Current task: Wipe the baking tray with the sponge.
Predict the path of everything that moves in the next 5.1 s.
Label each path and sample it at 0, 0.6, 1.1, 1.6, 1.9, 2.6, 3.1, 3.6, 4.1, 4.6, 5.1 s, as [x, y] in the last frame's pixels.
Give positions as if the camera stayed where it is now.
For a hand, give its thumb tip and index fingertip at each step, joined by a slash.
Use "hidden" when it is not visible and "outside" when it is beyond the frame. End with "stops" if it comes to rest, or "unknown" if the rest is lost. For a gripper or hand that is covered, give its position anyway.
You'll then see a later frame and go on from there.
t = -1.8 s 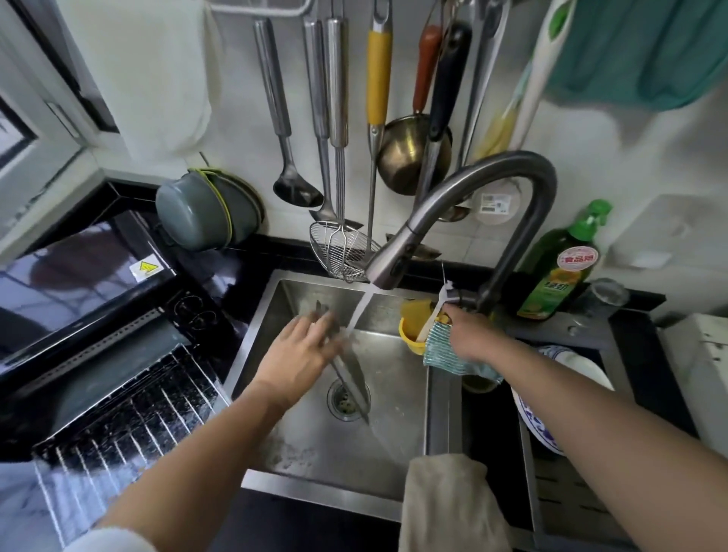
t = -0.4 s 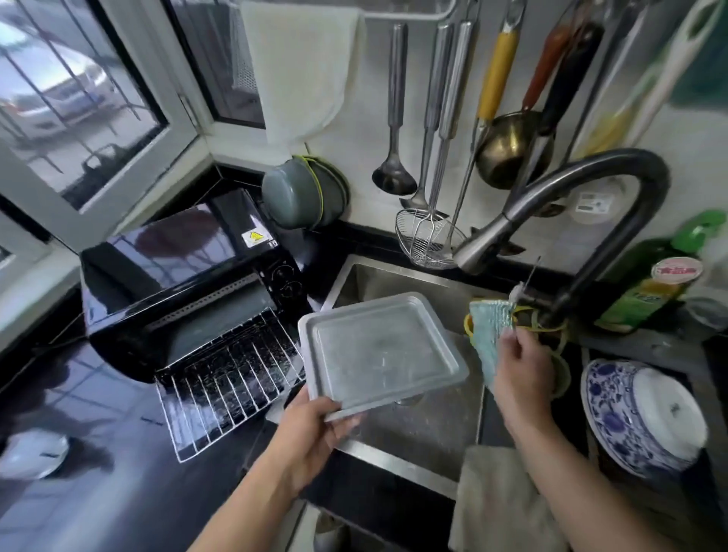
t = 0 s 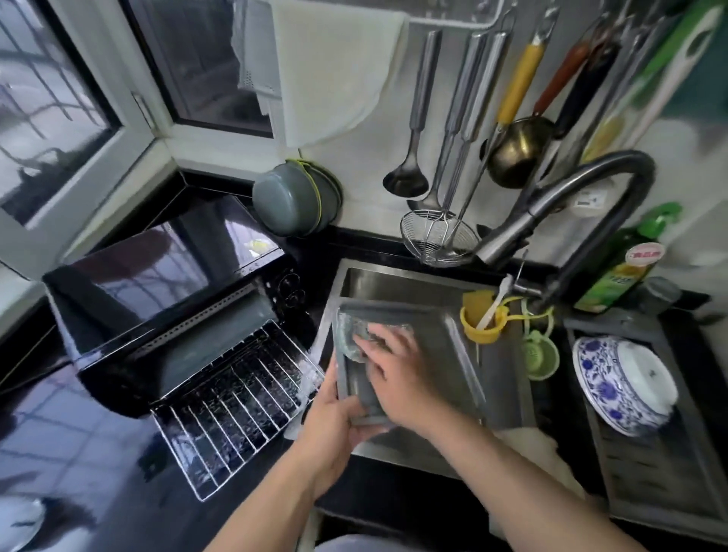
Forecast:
gray metal baking tray: [409, 364] [421, 389] [392, 364] [414, 372] [422, 395] [399, 399] [380, 394] [388, 389] [377, 345] [385, 336] [380, 330]
green striped sponge cloth: [359, 338] [365, 313] [418, 304] [339, 302] [352, 303] [353, 284] [349, 300] [348, 281] [306, 354] [328, 351] [311, 357]
left hand: [367, 417]/[365, 350] [373, 441]/[376, 355] [346, 433]/[345, 344] [360, 429]/[366, 343] [366, 448]/[375, 353] [355, 451]/[365, 337] [345, 442]/[363, 334] [341, 447]/[357, 330] [333, 416]/[361, 340] [279, 318]/[342, 303] [279, 329]/[340, 325]
right hand: [371, 358]/[357, 336] [391, 332]/[368, 312] [439, 333]/[424, 298] [348, 326]/[339, 304] [368, 310]/[362, 292] [368, 267]/[386, 283] [346, 295]/[346, 321] [350, 278]/[355, 310] [307, 347]/[331, 363] [321, 357]/[327, 350] [307, 356]/[308, 347]

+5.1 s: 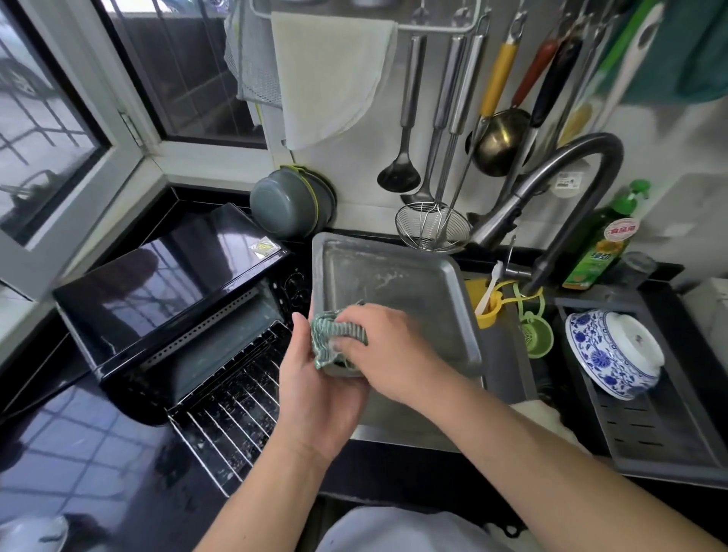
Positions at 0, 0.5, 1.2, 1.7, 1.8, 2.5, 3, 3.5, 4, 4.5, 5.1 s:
gray metal baking tray: [395, 307] [393, 310] [384, 322] [389, 335] [397, 331] [363, 313] [375, 319] [362, 307] [372, 297] [367, 297] [367, 312]
green striped sponge cloth: [333, 338] [330, 332] [334, 347] [377, 292] [350, 291] [395, 298] [389, 279] [358, 345] [329, 360] [330, 351] [433, 353]
left hand: [300, 315]/[358, 306] [290, 323]/[343, 301] [316, 327]/[336, 297] [317, 336]/[331, 300] [330, 337]/[343, 300] [292, 322]/[303, 291] [310, 323]/[318, 285] [296, 319]/[304, 285] [306, 316]/[316, 288] [300, 323]/[313, 296] [305, 329]/[308, 297]
right hand: [329, 337]/[329, 329] [335, 329]/[340, 323] [353, 362]/[333, 339] [391, 294]/[395, 279] [359, 302]/[354, 277] [400, 284]/[389, 269] [398, 302]/[388, 276] [394, 334]/[348, 339] [342, 351]/[320, 342] [372, 368]/[341, 340] [464, 358]/[444, 350]

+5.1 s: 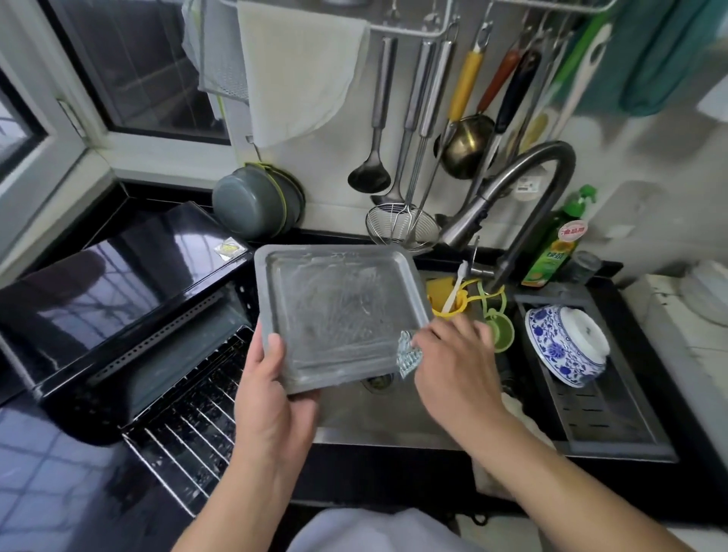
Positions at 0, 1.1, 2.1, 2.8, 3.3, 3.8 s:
gray metal baking tray: [342, 314] [350, 362] [336, 324] [349, 351] [348, 351] [339, 354]
green striped sponge cloth: [408, 353] [393, 250] [387, 298] [403, 301] [403, 308] [403, 316]
left hand: [279, 333]/[281, 300] [283, 361]/[289, 327] [287, 345]/[280, 313] [290, 382]/[290, 359] [294, 382]/[292, 357] [278, 381]/[275, 354]
right hand: [438, 356]/[419, 349] [424, 251]/[396, 237] [404, 307]/[388, 293] [407, 298]/[421, 283] [411, 307]/[413, 282] [410, 322]/[409, 294]

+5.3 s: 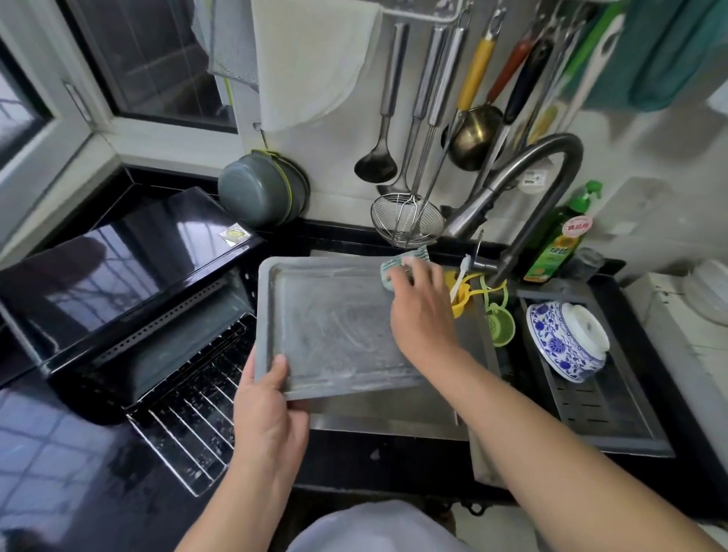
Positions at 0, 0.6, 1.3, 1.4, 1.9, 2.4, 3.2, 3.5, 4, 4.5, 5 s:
gray metal baking tray: [344, 326] [334, 315] [328, 306] [341, 304] [349, 313] [342, 309] [375, 316] [391, 333] [347, 320] [360, 358] [404, 360]
green striped sponge cloth: [402, 269] [398, 278] [365, 349] [327, 350] [362, 353] [371, 345] [341, 357] [341, 296] [399, 296] [437, 346] [464, 325]
left hand: [286, 358]/[280, 328] [281, 345]/[269, 312] [282, 336]/[275, 311] [299, 338]/[297, 317] [294, 338]/[293, 321] [305, 344]/[327, 333] [313, 343]/[353, 337] [334, 345]/[344, 318] [306, 369]/[295, 309] [309, 358]/[297, 316] [391, 383]/[422, 381]
right hand: [409, 301]/[393, 277] [414, 297]/[399, 273] [367, 355]/[367, 347] [336, 358]/[329, 344] [374, 377]/[362, 354] [376, 361]/[373, 330] [354, 362]/[333, 350] [353, 316]/[339, 295] [413, 312]/[406, 292] [441, 352]/[442, 352] [481, 322]/[461, 324]

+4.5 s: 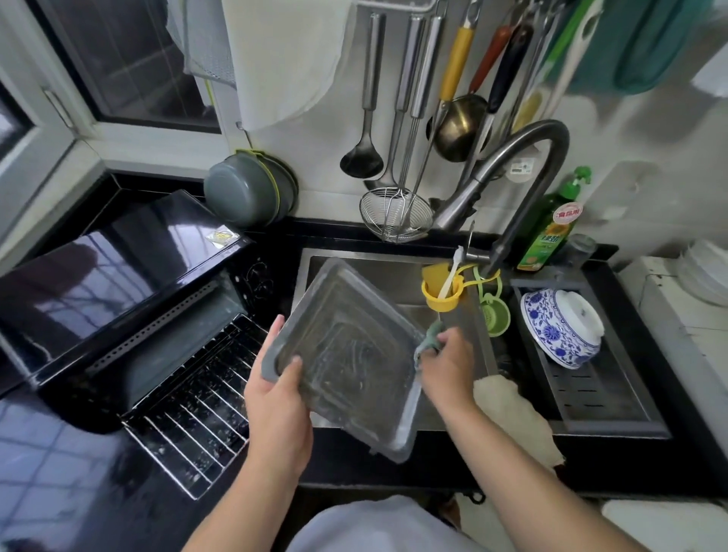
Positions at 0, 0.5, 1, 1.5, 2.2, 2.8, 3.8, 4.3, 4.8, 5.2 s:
gray metal baking tray: [350, 356] [395, 356] [383, 328] [351, 350] [363, 360] [354, 348] [325, 311] [325, 325] [301, 308] [307, 306]
green striped sponge cloth: [430, 340] [455, 318] [457, 327] [406, 314] [388, 297] [317, 321] [331, 303] [302, 278] [327, 331] [319, 314]
left hand: [299, 359]/[285, 316] [382, 380]/[412, 376] [309, 352]/[329, 344] [318, 326]/[334, 316] [347, 342]/[365, 335] [347, 361]/[343, 312] [329, 365]/[336, 283] [267, 296]/[317, 281] [241, 296]/[283, 279] [286, 297]/[295, 284]
right hand: [434, 346]/[434, 346] [471, 314]/[452, 317] [431, 342]/[434, 323] [405, 321]/[408, 307] [405, 317]/[383, 287] [325, 340]/[306, 307] [321, 314]/[332, 295] [300, 291]/[310, 278] [338, 346]/[320, 328] [313, 330]/[309, 303]

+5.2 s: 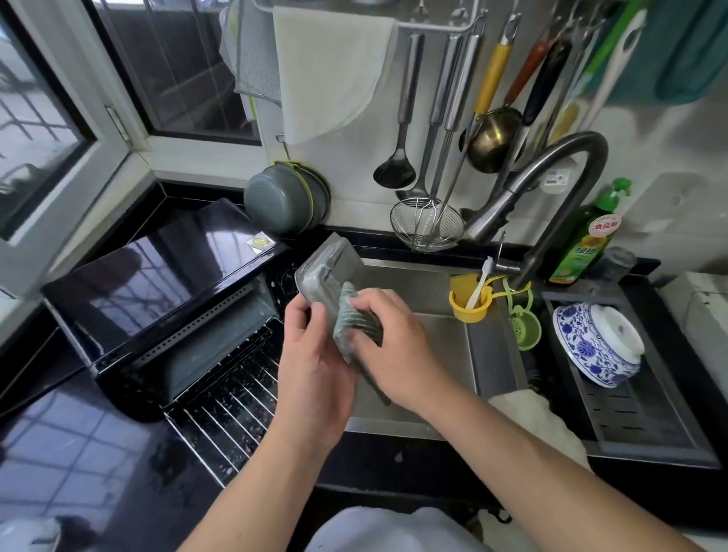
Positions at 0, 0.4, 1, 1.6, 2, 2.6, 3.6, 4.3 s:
gray metal baking tray: [344, 310] [318, 280] [351, 324] [350, 321] [335, 292] [354, 312] [349, 363] [354, 366]
green striped sponge cloth: [354, 319] [388, 323] [373, 328] [386, 353] [394, 340] [427, 322] [379, 318] [367, 301]
left hand: [325, 300]/[333, 289] [272, 301]/[268, 281] [290, 333]/[302, 321] [288, 347]/[313, 340] [280, 319]/[298, 305] [321, 339]/[306, 312] [320, 363]/[306, 341] [332, 360]/[314, 324]
right hand: [348, 334]/[345, 307] [395, 341]/[381, 317] [378, 355]/[357, 322] [383, 394]/[370, 344] [389, 354]/[402, 323] [416, 296]/[407, 295] [427, 301]/[418, 284] [374, 307]/[370, 282]

